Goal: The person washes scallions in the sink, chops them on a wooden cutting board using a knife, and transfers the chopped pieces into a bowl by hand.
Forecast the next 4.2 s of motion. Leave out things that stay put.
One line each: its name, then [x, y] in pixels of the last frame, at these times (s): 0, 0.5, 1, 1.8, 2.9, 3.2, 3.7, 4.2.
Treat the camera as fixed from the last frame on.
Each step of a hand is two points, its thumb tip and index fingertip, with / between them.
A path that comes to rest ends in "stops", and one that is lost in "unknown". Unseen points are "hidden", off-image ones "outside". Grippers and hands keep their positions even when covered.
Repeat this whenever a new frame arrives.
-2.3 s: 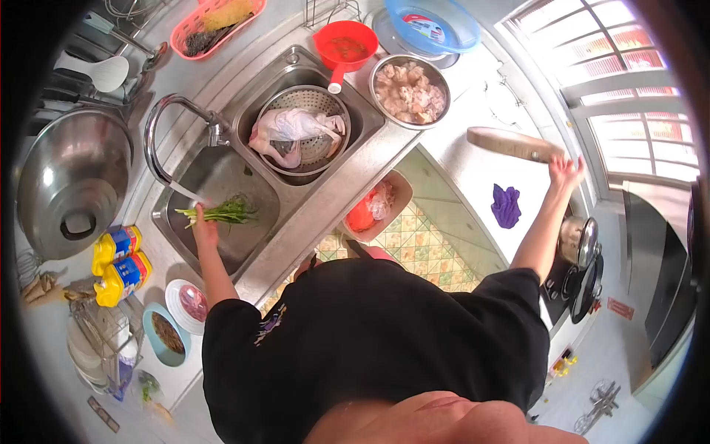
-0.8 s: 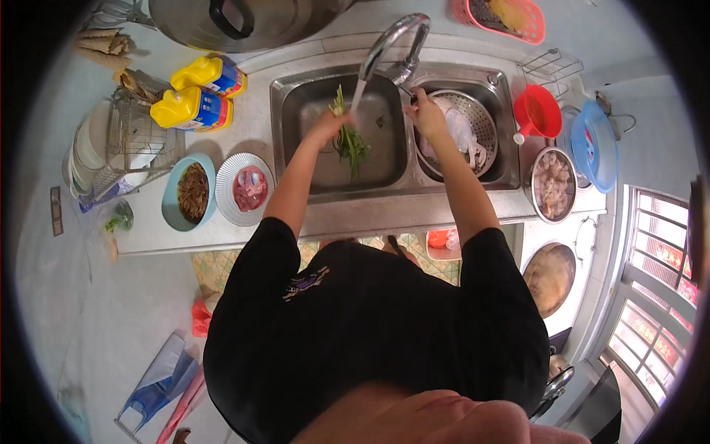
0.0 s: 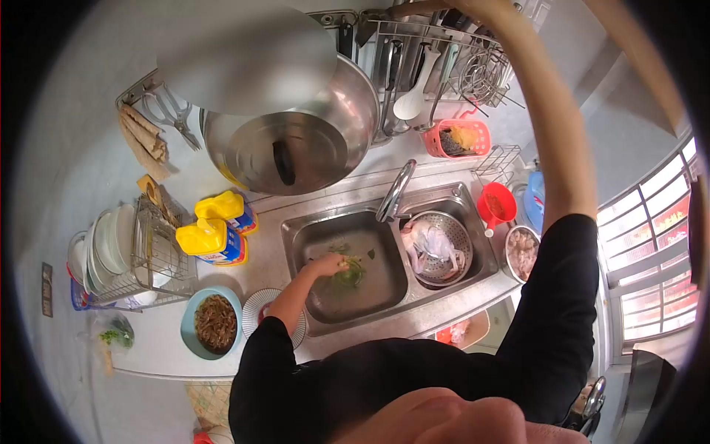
bunch of leafy green herbs: [347, 269] [344, 276] [341, 284] [568, 311] [554, 331] [555, 322] [553, 324] [550, 324]
steel cleaver: hidden hidden hidden [547, 378] [598, 348] [578, 355] [561, 340] [560, 337]
purple cloth: [542, 367] [542, 367] [542, 367] [542, 367] [594, 356] [589, 351] stops

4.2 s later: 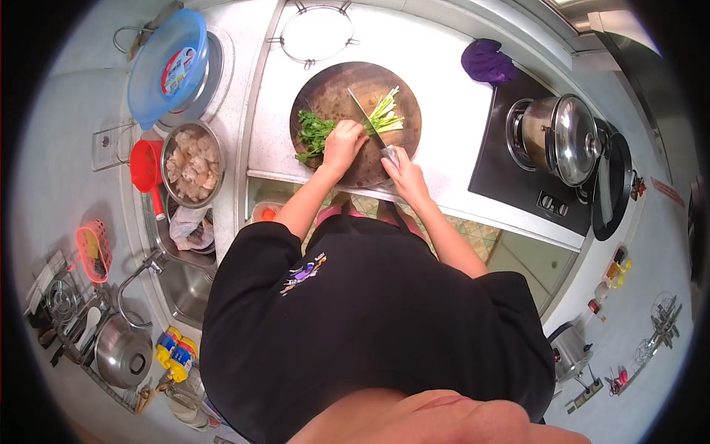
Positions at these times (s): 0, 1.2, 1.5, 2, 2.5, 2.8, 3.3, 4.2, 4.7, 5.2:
bunch of leafy green herbs: [326, 133] [338, 131] [338, 130] [338, 129] [338, 127] [336, 127] [341, 130] [339, 134] [312, 135] [233, 178]
steel cleaver: [369, 123] [427, 133] [428, 135] [428, 138] [423, 125] [425, 121] [434, 119] stops
left hand: [368, 140]/[361, 133] [341, 101]/[339, 98] [343, 97]/[343, 96] [340, 91]/[343, 86] [349, 88]/[345, 86] [340, 79]/[341, 82] [350, 98]/[336, 80] [348, 133]/[345, 116] [323, 123]/[325, 120] [252, 159]/[250, 153]
right hand: [386, 162]/[393, 151] [435, 175]/[437, 165] [437, 177]/[439, 167] [435, 180]/[439, 170] [429, 165]/[439, 149] [430, 161]/[440, 144] [420, 154]/[425, 141] [369, 143]/[368, 133] [340, 102]/[336, 100] [341, 90]/[337, 84]

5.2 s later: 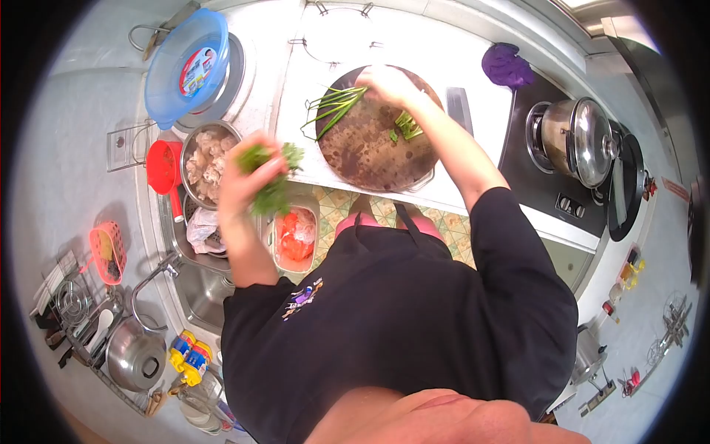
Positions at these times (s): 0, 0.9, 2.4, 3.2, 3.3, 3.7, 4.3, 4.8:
bunch of leafy green herbs: [268, 178] [367, 131] [364, 132] [353, 164] [355, 164] [360, 176] [396, 162] [347, 137]
left hand: [289, 158]/[286, 152] [393, 110]/[383, 102] [382, 108]/[373, 103] [346, 141]/[354, 132] [347, 141]/[355, 132] [357, 148]/[362, 142] [388, 138]/[392, 139] [385, 132]/[378, 121]
right hand: [369, 92]/[364, 86] [416, 115]/[423, 112] [426, 154]/[426, 147] [400, 122]/[401, 118] [401, 104]/[401, 100] [418, 134]/[417, 120] [402, 145]/[408, 137] [456, 158]/[468, 149]

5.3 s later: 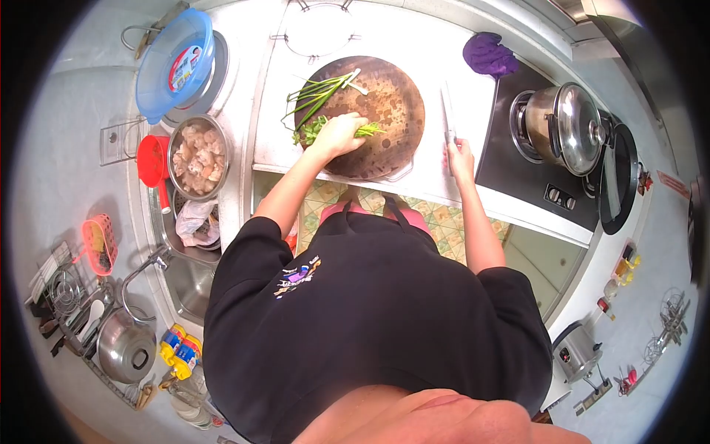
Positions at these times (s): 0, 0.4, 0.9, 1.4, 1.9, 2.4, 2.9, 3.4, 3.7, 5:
bunch of leafy green herbs: [328, 131] [332, 131] [335, 129] [341, 132] [347, 137] [342, 136] [330, 140] stops
steel cleaver: [448, 118] [421, 130] [393, 127] [393, 127] [385, 140] [394, 130] [381, 132] [383, 131] [377, 135] [374, 138]
left hand: [362, 138]/[366, 123] [362, 140]/[358, 106] [360, 134]/[351, 105] [360, 130]/[356, 123] [351, 107]/[347, 103] [365, 125]/[360, 119] [369, 130]/[366, 125] [369, 130]/[368, 126] [368, 130]/[368, 122] [361, 134]/[360, 128]
right hand: [446, 146]/[453, 142] [423, 162]/[427, 166] [402, 167]/[411, 170] [405, 168]/[411, 170] [395, 180]/[399, 183] [406, 168]/[411, 173] [398, 165]/[409, 164] [399, 164]/[409, 164] [394, 165]/[406, 165] [392, 168]/[406, 168]

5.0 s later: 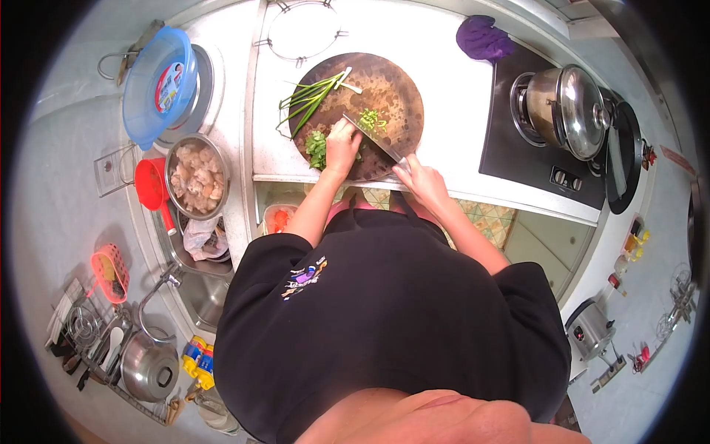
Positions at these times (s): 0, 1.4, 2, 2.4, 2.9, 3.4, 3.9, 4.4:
steel cleaver: [374, 139] [367, 139] [369, 148] [360, 140] [357, 136] [363, 149] stops
left hand: [360, 135]/[358, 129] [357, 143]/[356, 137] [354, 139]/[352, 134] [354, 147]/[352, 142] [355, 144]/[352, 139] [350, 148]/[349, 144] stops
right hand: [395, 169]/[409, 166] [392, 169]/[406, 166] [393, 176]/[407, 172] [383, 169]/[398, 165] [380, 164]/[394, 161] [386, 176]/[399, 173] stops

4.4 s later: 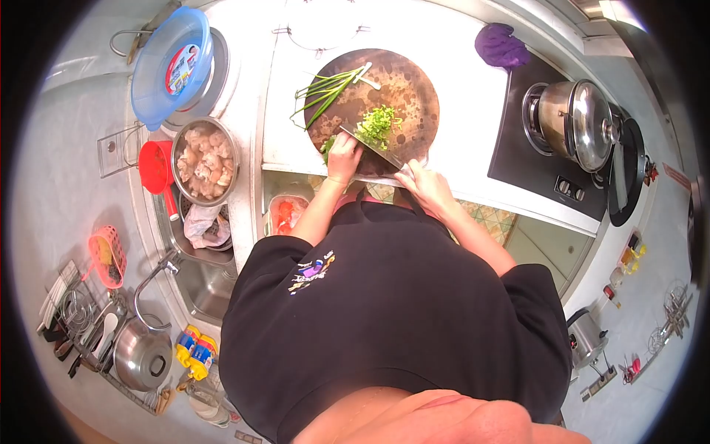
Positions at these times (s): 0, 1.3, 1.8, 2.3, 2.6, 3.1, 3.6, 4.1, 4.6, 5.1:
bunch of leafy green herbs: [335, 144] [372, 126] stops
left hand: [361, 146]/[358, 139] [358, 144]/[357, 140] [355, 147]/[354, 142] [355, 149]/[353, 146] [355, 150]/[353, 147] [356, 151]/[354, 146] [356, 155]/[355, 150] [354, 149]/[353, 145] [354, 151]/[353, 147] [346, 158]/[349, 146]

